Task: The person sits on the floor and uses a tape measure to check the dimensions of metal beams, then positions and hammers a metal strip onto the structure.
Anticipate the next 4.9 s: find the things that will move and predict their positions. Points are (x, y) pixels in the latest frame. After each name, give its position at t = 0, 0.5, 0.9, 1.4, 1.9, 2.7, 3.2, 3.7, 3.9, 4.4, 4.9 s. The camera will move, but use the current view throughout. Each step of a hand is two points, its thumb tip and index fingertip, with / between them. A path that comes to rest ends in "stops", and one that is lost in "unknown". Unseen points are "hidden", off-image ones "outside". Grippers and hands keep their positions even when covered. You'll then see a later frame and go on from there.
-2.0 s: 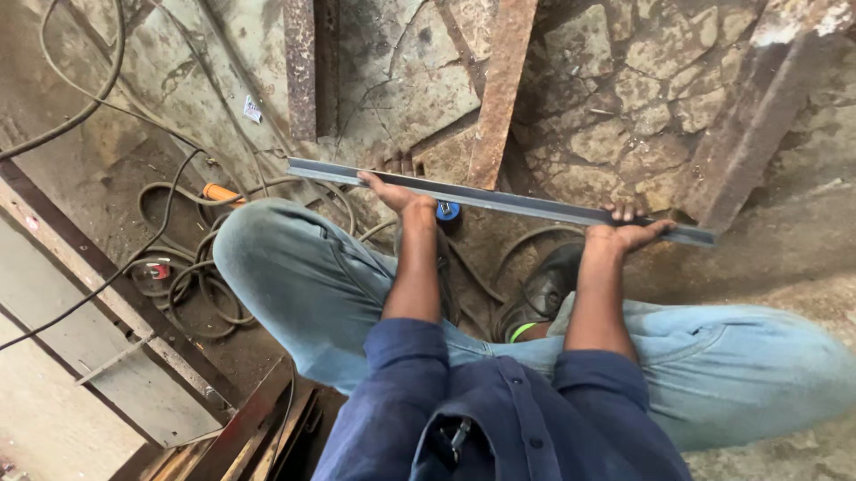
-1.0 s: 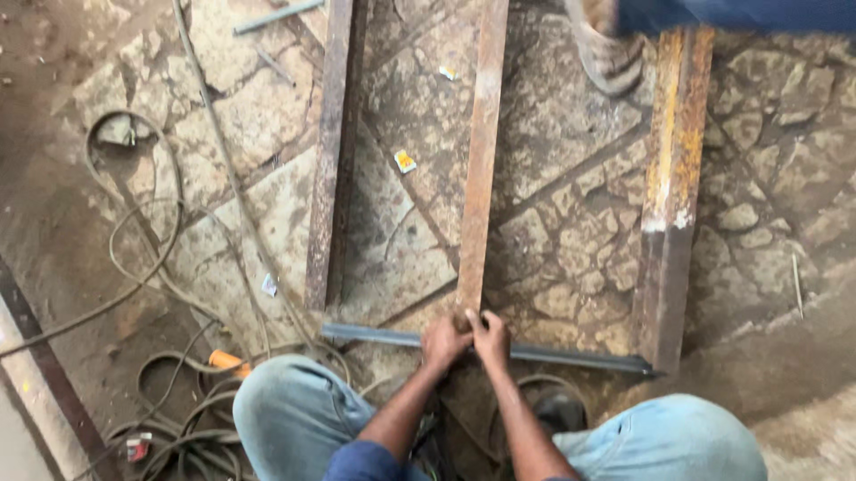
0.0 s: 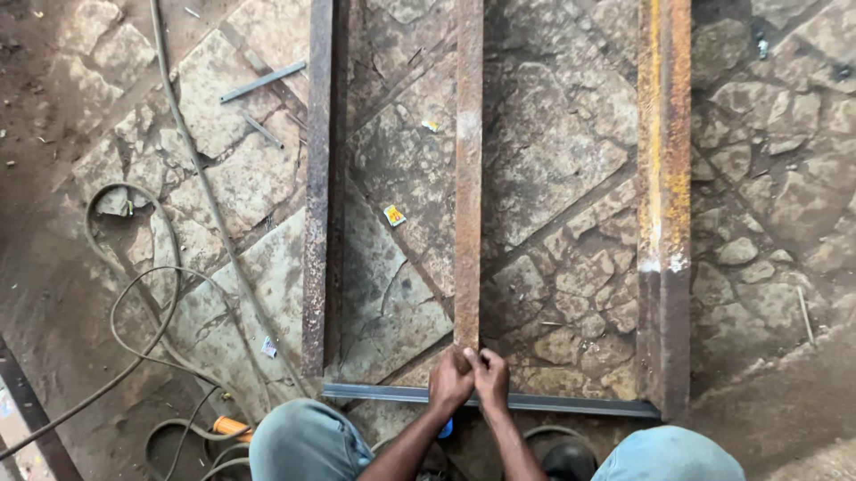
long rusty brown beam: (468, 176) (476, 171) (476, 202) (470, 288) (469, 224) (469, 250) (469, 250) (469, 250) (468, 231) (473, 188) (474, 192)
left hand: (473, 364)/(458, 358) (475, 357)/(456, 350) (483, 352)/(468, 351) (485, 347)/(457, 332) (488, 358)/(448, 324) (439, 345)/(430, 328) (460, 301)/(402, 278) (661, 446)/(663, 362) (513, 359)/(475, 314) (487, 361)/(461, 336) (485, 352)/(462, 334)
right hand: (468, 349)/(482, 369) (466, 344)/(468, 356) (476, 343)/(474, 331) (476, 356)/(474, 349) (506, 342)/(531, 303) (751, 429)/(803, 449) outside (752, 380)/(748, 378) (553, 372)/(558, 367) (488, 373)/(521, 347) (481, 363)/(489, 338)

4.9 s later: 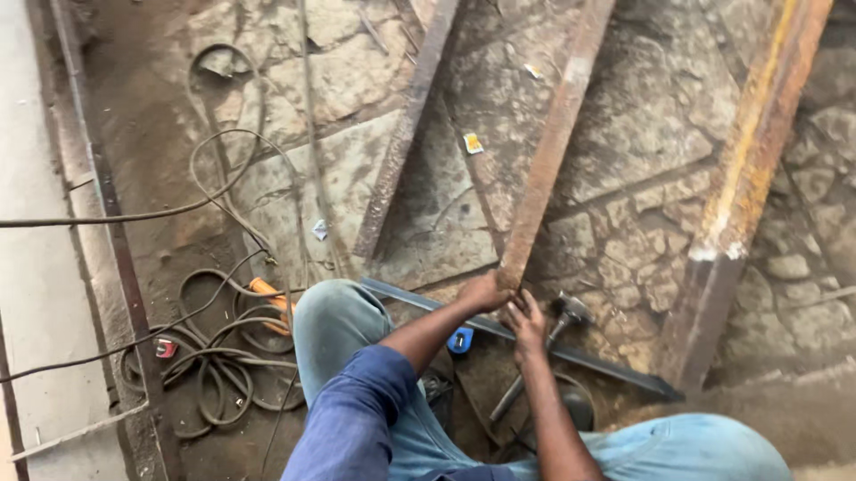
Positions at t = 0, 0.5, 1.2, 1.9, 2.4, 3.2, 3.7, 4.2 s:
long rusty brown beam: (555, 140) (562, 122) (565, 118) (600, 13) (583, 57) (571, 96) (568, 112) (560, 147)
right hand: (509, 301)/(519, 285) (506, 302)/(513, 287) (501, 300)/(508, 286) (504, 280)/(506, 265) (506, 287)/(511, 273) (505, 294)/(509, 281) stops

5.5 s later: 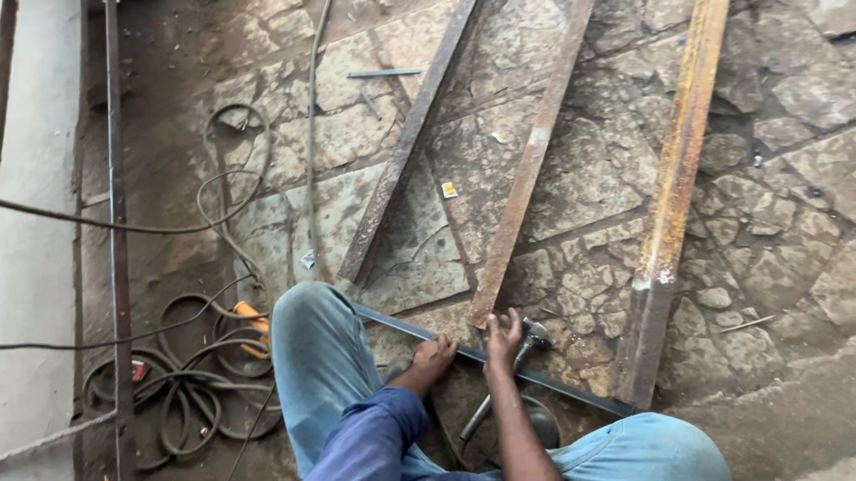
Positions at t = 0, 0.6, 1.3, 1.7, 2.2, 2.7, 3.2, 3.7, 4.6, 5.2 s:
blue tape measure: hidden (478, 303) (493, 302) (629, 326) (664, 364) (684, 401) (693, 392) (698, 392) (681, 385) (684, 387)
left hand: (452, 351)/(455, 342) (486, 319)/(481, 291) (477, 283)/(471, 273) (328, 232)/(324, 228) (330, 265)/(322, 266) (335, 268)/(319, 268) (346, 253)/(341, 258) (345, 255)/(342, 254) (350, 261)/(343, 256) (351, 263)/(344, 259)
right hand: (490, 315)/(509, 307) (487, 306)/(491, 296) (491, 307)/(500, 289) (647, 349)/(643, 322) (671, 382)/(655, 367) (672, 402)/(674, 400) (691, 418)/(677, 398) (706, 420)/(697, 411) (694, 409)/(685, 400) (697, 416)/(685, 401)

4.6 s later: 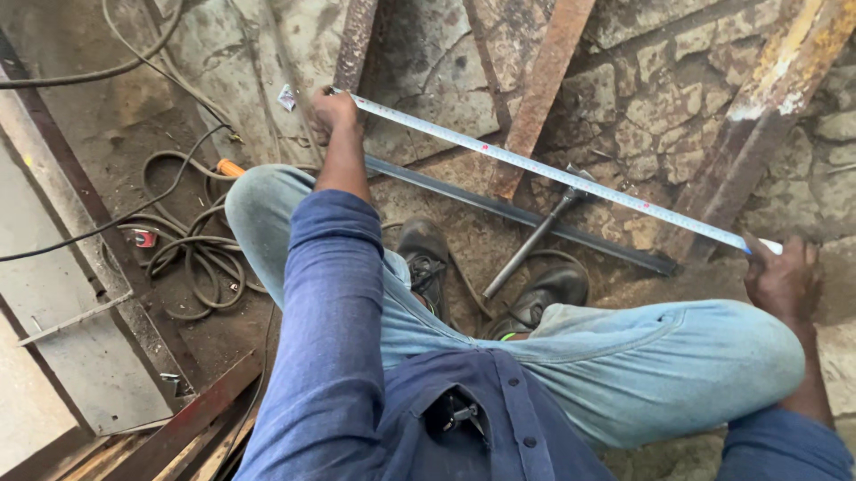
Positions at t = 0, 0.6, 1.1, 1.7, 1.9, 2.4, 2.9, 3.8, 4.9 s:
long rusty brown beam: (540, 94) (540, 94) (540, 94) (540, 94) (540, 94) (540, 94) (540, 94) (542, 100) (526, 131)
blue tape measure: (764, 249) (763, 247) (756, 250) (764, 250) (770, 249) (788, 263) (789, 265) (805, 271) (809, 292)
left hand: (339, 85)/(329, 77) (341, 87)/(331, 82) (324, 94)/(315, 86) (333, 91)/(321, 81) (336, 86)/(302, 92) (389, 80)/(399, 93) (388, 90)/(391, 95) (536, 171)/(504, 154) (489, 193)/(491, 166)
right hand: (752, 253)/(744, 243) (752, 260)/(743, 244) (747, 263)/(731, 242) (749, 263)/(739, 247) (753, 257)/(745, 244) (776, 256)/(770, 244) (779, 266)/(774, 255) (798, 287)/(784, 269) (803, 305)/(791, 288)

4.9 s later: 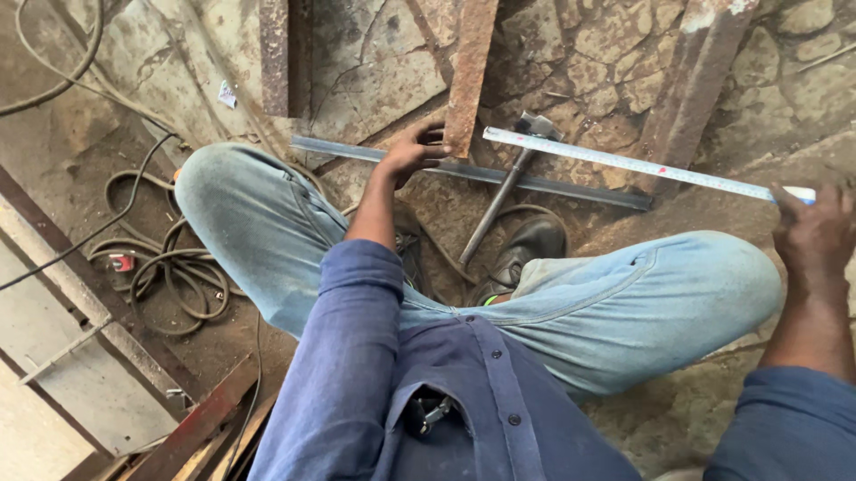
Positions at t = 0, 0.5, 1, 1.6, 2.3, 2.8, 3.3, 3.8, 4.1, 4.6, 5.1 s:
long rusty brown beam: (469, 77) (467, 66) (471, 52) (482, 51) (483, 56) (486, 50) (485, 57) (467, 47) stops
blue tape measure: (794, 196) (771, 196) (766, 193) (775, 200) (779, 200) (779, 199) (782, 197) (780, 108) (612, 91) (570, 124) (565, 132)
left hand: (448, 152)/(447, 124) (474, 152)/(440, 117) (466, 145)/(440, 120) (471, 150)/(447, 125) (477, 146)/(448, 121) (480, 143)/(437, 113) (482, 144)/(443, 117) (397, 69)/(410, 68) (343, 69)/(362, 61) (330, 86)/(349, 80) (329, 87)/(348, 82)
right hand: (790, 212)/(775, 197) (766, 208)/(747, 198) (769, 202)/(744, 192) (774, 210)/(750, 199) (774, 206)/(755, 200) (780, 212)/(755, 198) (773, 204)/(762, 193) (752, 138)/(743, 133) (615, 93)/(612, 94) (583, 136)/(567, 126) (574, 137)/(561, 131)

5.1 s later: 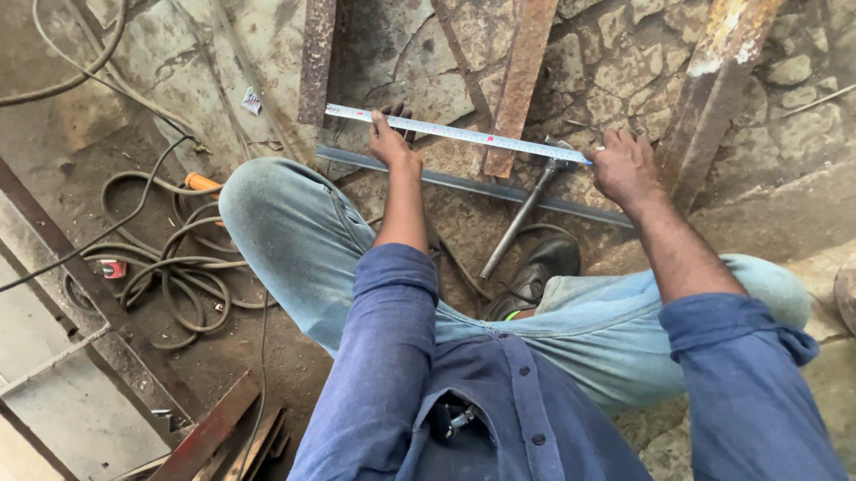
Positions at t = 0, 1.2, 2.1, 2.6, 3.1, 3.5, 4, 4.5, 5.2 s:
long rusty brown beam: (519, 86) (543, 83) (530, 101) stops
metal-handled hammer: (524, 210) (524, 210) (524, 210) (524, 210) (524, 210) (524, 210) (519, 201) (556, 161) (639, 139)
blue tape measure: (594, 158) (789, 222) hidden hidden hidden hidden (604, 281) hidden hidden
small yellow box: hidden hidden hidden outside (726, 330) (528, 220) (522, 218) (551, 186) (527, 196)
left hand: (368, 103)/(385, 99) (505, 168)/(509, 159) (548, 240)/(557, 217) (486, 106)/(495, 75) (437, 174)/(440, 146) (436, 194)/(443, 170) (428, 185)/(438, 175) (432, 191)/(436, 191) (443, 213)/(429, 199)
right hand: (598, 163)/(584, 157) (765, 232)/(754, 224) (629, 299)/(628, 293) outside unknown

